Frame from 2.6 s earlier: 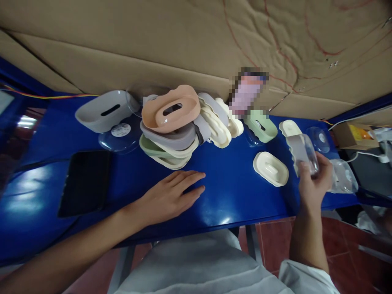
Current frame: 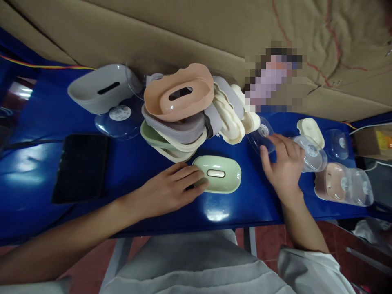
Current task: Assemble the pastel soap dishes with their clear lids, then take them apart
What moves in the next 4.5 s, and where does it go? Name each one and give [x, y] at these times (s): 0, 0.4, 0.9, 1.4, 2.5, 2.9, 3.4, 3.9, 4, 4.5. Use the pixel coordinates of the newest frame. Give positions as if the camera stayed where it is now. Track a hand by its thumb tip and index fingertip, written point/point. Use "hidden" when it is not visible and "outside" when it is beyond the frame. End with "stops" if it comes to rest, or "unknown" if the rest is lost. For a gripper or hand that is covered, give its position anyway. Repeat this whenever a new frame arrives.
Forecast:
green slotted soap dish: [216, 174] [217, 175] [216, 172] [217, 172] [279, 133] stops
clear lid: [262, 133] [257, 153] [216, 170] [217, 170] [282, 129] stops
cream drip tray: [228, 120] [228, 120] [228, 120] [228, 120] [228, 120] [228, 120] [235, 158] [223, 163] [230, 175] [217, 161]
peach slotted soap dish: [179, 93] [179, 93] [179, 93] [179, 93] [179, 93] [179, 93] [186, 107] [223, 170] [204, 166] [217, 184]
left hand: [196, 187]/[206, 185] [201, 190]/[213, 180] [202, 188]/[211, 164] [201, 189]/[211, 166] [191, 170]/[196, 168] [171, 145]/[163, 112] [166, 139]/[167, 133] [186, 208]/[180, 189] [188, 214]/[184, 194] [193, 166]/[199, 171]
right hand: [260, 150]/[264, 140] [250, 167]/[260, 155] [229, 191]/[218, 185] [226, 190]/[215, 186] [235, 158]/[243, 133] [246, 155]/[244, 152] [245, 180]/[240, 174] [241, 182]/[232, 177] [239, 184]/[229, 178] [227, 196]/[218, 197]

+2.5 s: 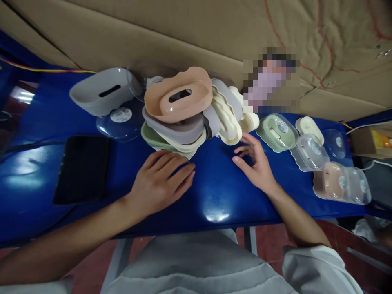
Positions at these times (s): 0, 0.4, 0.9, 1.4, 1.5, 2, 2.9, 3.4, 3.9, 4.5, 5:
cream drip tray: [226, 122] [226, 122] [234, 158] [222, 163] [229, 174] [216, 160] hidden hidden hidden hidden hidden
peach slotted soap dish: [179, 96] [179, 96] [185, 108] [222, 169] [204, 165] [217, 186] [217, 181] [217, 183] [217, 186] [226, 207] [228, 208]
clear lid: hidden hidden hidden [206, 106] [206, 106] [206, 106] [206, 106] [207, 114] [212, 117] [233, 194] [227, 195]
left hand: [190, 170]/[195, 168] [171, 146]/[164, 113] [166, 140]/[167, 134] [186, 206]/[180, 188] [188, 212]/[184, 193] [193, 166]/[199, 171] [204, 193]/[206, 185] [206, 191]/[204, 185] [204, 193]/[203, 184] [208, 201]/[204, 193] [208, 198]/[214, 186]
right hand: [233, 158]/[241, 133] [245, 155]/[242, 152] [244, 179]/[239, 174] [240, 181]/[231, 176] [238, 183]/[228, 178] [226, 195]/[218, 196] [221, 197]/[219, 182] [216, 138]/[216, 126] [222, 110]/[223, 102] [236, 213]/[234, 210] [227, 216]/[224, 211]

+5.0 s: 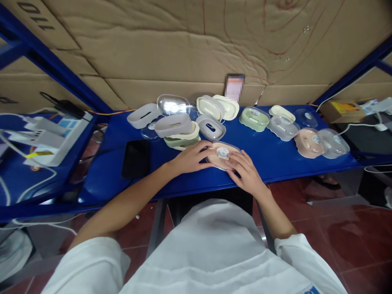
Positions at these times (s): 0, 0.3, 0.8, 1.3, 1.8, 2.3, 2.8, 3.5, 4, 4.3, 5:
peach slotted soap dish: [224, 156] [224, 155] [234, 153] [258, 137] stops
clear lid: [224, 154] [224, 153] [235, 151] [259, 134] stops
gray slotted soap dish: [211, 127] [211, 127] [211, 127] [211, 127] [227, 144] [228, 151] [242, 145] [221, 159] stops
cream drip tray: [190, 133] [190, 133] [190, 133] [190, 133] [190, 133] [190, 130] [217, 158] hidden hidden hidden hidden
clear lid: [174, 105] [174, 105] [174, 105] [176, 104] [175, 106] [175, 106] [175, 106] [175, 106] [175, 106] [178, 109] [221, 154]
left hand: [213, 164]/[216, 155] [212, 162]/[216, 153] [186, 118]/[189, 113] [177, 103]/[172, 106] [178, 113]/[179, 112] [194, 138]/[196, 135] [223, 173]/[227, 168] [214, 166]/[214, 162] [181, 105]/[173, 105] [180, 103]/[174, 107] [205, 158]/[208, 161]
right hand: [229, 172]/[223, 161] [229, 170]/[231, 153] [242, 166]/[240, 151] [219, 150]/[213, 138] [244, 140]/[240, 145] [229, 163]/[233, 149] [244, 159]/[243, 150] [225, 175]/[220, 165] [227, 172]/[223, 159] [227, 172]/[223, 160] [228, 167]/[233, 145]

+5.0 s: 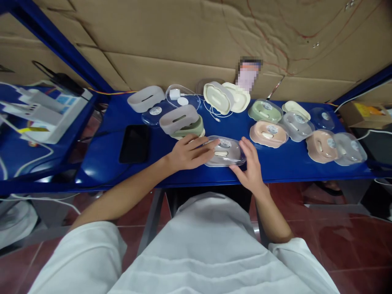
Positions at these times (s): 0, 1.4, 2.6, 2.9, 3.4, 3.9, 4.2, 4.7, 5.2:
gray slotted soap dish: [224, 153] [221, 146] [300, 159] [297, 152] stops
clear lid: [225, 149] [222, 143] [303, 156] [300, 148] stops
gray slotted soap dish: [179, 119] [179, 119] [183, 118] [186, 115] [220, 145] [226, 144] [227, 144] [235, 143] [234, 143]
green slotted soap dish: [190, 130] [190, 130] [190, 130] [190, 130] [190, 130] [190, 130] [190, 130] [190, 130] [183, 124]
left hand: [207, 151]/[209, 154] [211, 156]/[219, 135] [194, 125]/[195, 114] [192, 121]/[195, 113] [220, 157]/[223, 157] [153, 110]/[145, 96] [154, 109]/[147, 95] [177, 109]/[178, 105] [198, 131]/[202, 131]
right hand: [231, 163]/[239, 140] [227, 161]/[228, 141] [300, 172]/[316, 161] [299, 161]/[320, 149] [229, 168]/[224, 156] [233, 164]/[231, 154] [233, 164]/[231, 154] [241, 150]/[242, 139] [242, 92]/[241, 89]

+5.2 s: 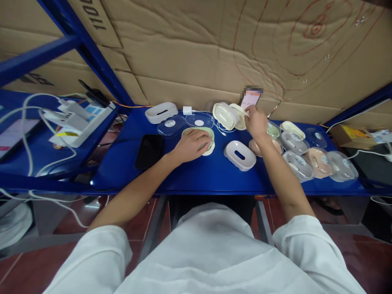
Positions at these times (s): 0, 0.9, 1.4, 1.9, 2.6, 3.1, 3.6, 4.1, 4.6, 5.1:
gray slotted soap dish: [239, 155] [249, 159] [245, 159] [230, 163] [229, 163] [232, 163] [233, 163] [231, 163] [231, 163] [241, 159]
cream drip tray: [239, 118] [228, 173] [236, 175] hidden hidden hidden hidden hidden hidden hidden
clear lid: [199, 121] [199, 121] [199, 121] [199, 121] [201, 122] [245, 146] [239, 161] [233, 161] [233, 161] [244, 156]
left hand: [208, 143]/[212, 143] [221, 182]/[216, 180] [224, 179]/[223, 178] [220, 177]/[222, 167] [188, 123]/[192, 123] [219, 140]/[221, 140] [229, 161]/[233, 150] [223, 175]/[234, 149] [222, 175]/[233, 148] [228, 171]/[238, 143]
right hand: [246, 113]/[246, 110] [251, 173]/[250, 163] [249, 173]/[245, 165] [236, 179]/[229, 168] [234, 179]/[230, 170] [239, 179]/[256, 172] [237, 177]/[243, 161] [233, 176]/[234, 160] [233, 175]/[235, 160] [242, 173]/[249, 156]

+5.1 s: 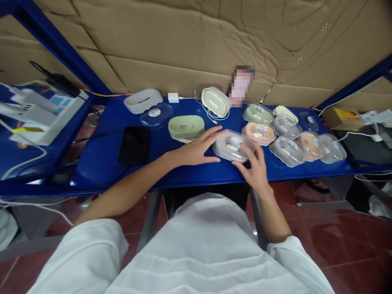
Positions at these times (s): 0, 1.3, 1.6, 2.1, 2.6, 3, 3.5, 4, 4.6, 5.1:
gray slotted soap dish: [232, 147] [285, 126] stops
clear lid: [234, 144] [287, 123] stops
green slotted soap dish: [186, 127] [214, 142] [217, 142] [210, 146] [209, 147] [210, 147] [210, 147] [215, 150] [216, 147] [213, 141]
cream drip tray: [186, 141] [211, 155] [214, 154] hidden hidden hidden hidden hidden hidden hidden
clear lid: [156, 115] [156, 115] [156, 115] [156, 115] [180, 122] [193, 127] [200, 127] [210, 128] [216, 144] [212, 138]
gray slotted soap dish: [143, 101] [143, 101] [143, 101] [143, 101] [143, 101] [144, 102] [181, 110] stops
left hand: [220, 160]/[229, 131] [198, 150]/[209, 128] [206, 153]/[215, 140] [207, 146]/[205, 140] [189, 128]/[186, 115] [164, 110]/[153, 104] [198, 133]/[200, 120] [209, 135]/[208, 127] [211, 165]/[225, 140] [211, 157]/[217, 132]
right hand: [234, 161]/[241, 143] [218, 151]/[215, 143] [215, 157]/[217, 147] [217, 158]/[211, 151] [216, 160]/[212, 153] [215, 159]/[212, 153] [215, 161]/[213, 155] [217, 159]/[232, 132] [215, 160]/[224, 134] [218, 156]/[222, 134]

